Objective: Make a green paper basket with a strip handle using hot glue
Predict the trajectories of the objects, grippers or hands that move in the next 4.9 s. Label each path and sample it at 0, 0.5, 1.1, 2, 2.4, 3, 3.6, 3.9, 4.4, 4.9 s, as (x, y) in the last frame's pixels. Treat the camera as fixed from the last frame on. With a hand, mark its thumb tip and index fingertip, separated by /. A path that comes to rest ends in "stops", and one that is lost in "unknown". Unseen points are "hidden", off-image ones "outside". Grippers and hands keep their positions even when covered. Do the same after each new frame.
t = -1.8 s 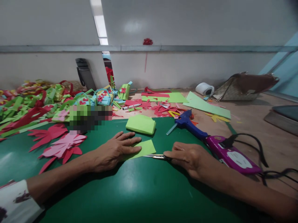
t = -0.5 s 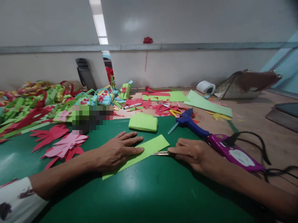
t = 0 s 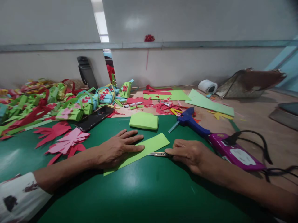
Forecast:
yellow craft knife: (163, 154) (154, 159) (137, 164) (119, 183) (148, 140) (137, 127) (142, 127) stops
green paper strip: (138, 153) (138, 152) (139, 151) (139, 151) (144, 147) (143, 142) (144, 139) stops
folded green paper basket body: (144, 121) (144, 121) (144, 121) (144, 121) (144, 121) (142, 115) stops
left hand: (131, 153)/(146, 148) (130, 154)/(146, 148) (130, 154)/(145, 148) (131, 155)/(145, 149) (135, 150)/(145, 146) (132, 150)/(138, 147) (135, 149)/(138, 144) (134, 146)/(137, 140) (134, 143)/(141, 135) (132, 133)/(133, 134)
right hand: (174, 155)/(170, 161) (164, 159)/(163, 166) (149, 164)/(150, 172) (136, 180)/(135, 184) (155, 144)/(147, 142) (146, 127)/(141, 126) (158, 144)/(152, 142) (159, 141)/(152, 140) (158, 143)/(160, 138) (160, 131)/(159, 137)

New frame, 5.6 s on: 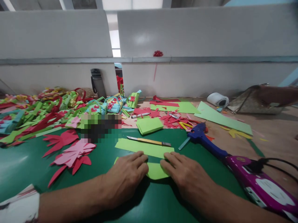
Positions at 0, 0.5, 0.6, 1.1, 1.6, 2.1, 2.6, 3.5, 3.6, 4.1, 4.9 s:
green paper strip: (151, 170) (152, 172) (152, 173) (150, 175) (145, 178) (151, 176) (154, 178) (150, 175) stops
left hand: (143, 174)/(144, 178) (141, 180)/(139, 185) (142, 180)/(140, 185) (135, 185)/(136, 188) (138, 193)/(140, 193) (139, 185)/(138, 193) (137, 175)/(134, 190) (131, 171)/(126, 181) stops
right hand: (171, 170)/(163, 170) (169, 179)/(167, 188) (169, 179)/(170, 193) (173, 182)/(176, 192) (176, 183)/(180, 194) (174, 184)/(175, 180) (176, 185)/(184, 194) (171, 174)/(181, 188) (171, 173)/(181, 187) (172, 174)/(180, 185) (174, 173)/(179, 184)

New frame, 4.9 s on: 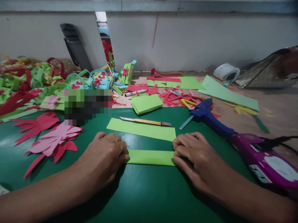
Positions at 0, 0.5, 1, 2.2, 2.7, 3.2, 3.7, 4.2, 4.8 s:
green paper strip: (149, 157) (149, 158) (149, 158) (148, 158) (148, 157) (151, 159) (153, 161) (141, 160) (137, 160)
left hand: (124, 154)/(121, 164) (125, 157)/(120, 167) (125, 155)/(121, 165) (125, 156)/(131, 157) (129, 169)/(151, 167) (128, 165)/(146, 169) (132, 162)/(150, 165) (123, 162)/(117, 172) (111, 159)/(101, 172)
right hand: (175, 154)/(180, 165) (175, 154)/(180, 164) (175, 155)/(179, 164) (181, 157)/(167, 155) (177, 178)/(154, 165) (219, 173)/(191, 165) (167, 159)/(166, 162) (161, 160)/(169, 167) (161, 155)/(169, 166)

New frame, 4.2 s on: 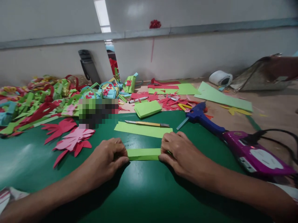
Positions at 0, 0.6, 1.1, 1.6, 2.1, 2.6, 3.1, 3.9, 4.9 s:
green paper strip: (144, 154) (140, 154) (140, 154) (148, 155) (145, 154) (157, 152) (161, 150) (159, 152) (157, 150)
left hand: (129, 156)/(124, 163) (120, 152)/(112, 163) (118, 152)/(113, 161) (126, 159)/(147, 157) (102, 163)/(123, 159) (148, 171)/(157, 164) (156, 165)/(153, 164) (144, 150)/(141, 160) (140, 146)/(134, 155)
right hand: (161, 154)/(167, 160) (160, 151)/(167, 159) (160, 151)/(168, 159) (163, 152)/(165, 154) (164, 152)/(166, 154) (168, 149)/(169, 151) (179, 153)/(178, 155) (176, 153)/(183, 160) (178, 143)/(184, 153)

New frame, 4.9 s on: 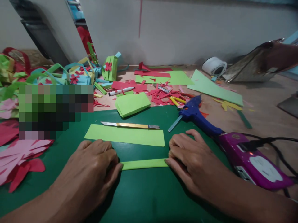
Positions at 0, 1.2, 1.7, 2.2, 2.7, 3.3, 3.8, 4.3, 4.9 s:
green paper strip: (142, 164) (145, 164) (139, 163) (148, 163) (154, 171) (128, 173) stops
left hand: (120, 161)/(111, 173) (117, 159)/(114, 169) (120, 174)/(143, 165) (119, 170)/(140, 165) (125, 172)/(146, 169) (109, 171)/(101, 183) (103, 170)/(96, 184) (101, 171)/(95, 187) (96, 170)/(94, 185)
right hand: (169, 153)/(176, 166) (176, 155)/(179, 164) (166, 173)/(143, 163) (189, 174)/(169, 162) (197, 173)/(186, 174) (148, 167)/(155, 172) (149, 165)/(155, 170) (149, 164)/(155, 170) (149, 167)/(155, 171)

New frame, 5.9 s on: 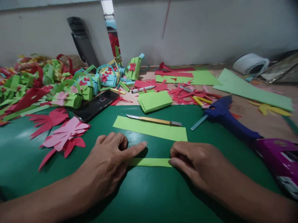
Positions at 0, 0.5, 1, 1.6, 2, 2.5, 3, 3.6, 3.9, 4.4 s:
green paper strip: (151, 162) (162, 163) (154, 162) (162, 164) (167, 167) (174, 165) (165, 167) (173, 167) (176, 167) (177, 168)
left hand: (127, 156)/(145, 149) (134, 162)/(163, 162) (93, 166)/(120, 161) outside/(168, 176) (166, 221)/(168, 180) (162, 212)/(168, 181) (166, 217)/(170, 179) (162, 210)/(169, 175) (160, 207)/(171, 174) (150, 183)/(164, 173)
right hand: (172, 158)/(179, 166) (172, 160)/(178, 165) (173, 160)/(176, 165) (172, 164)/(176, 167) (180, 171)/(187, 171) (216, 173)/(228, 178) (178, 165)/(186, 173) (184, 166)/(201, 171) (202, 165)/(220, 172) (218, 166)/(227, 180)

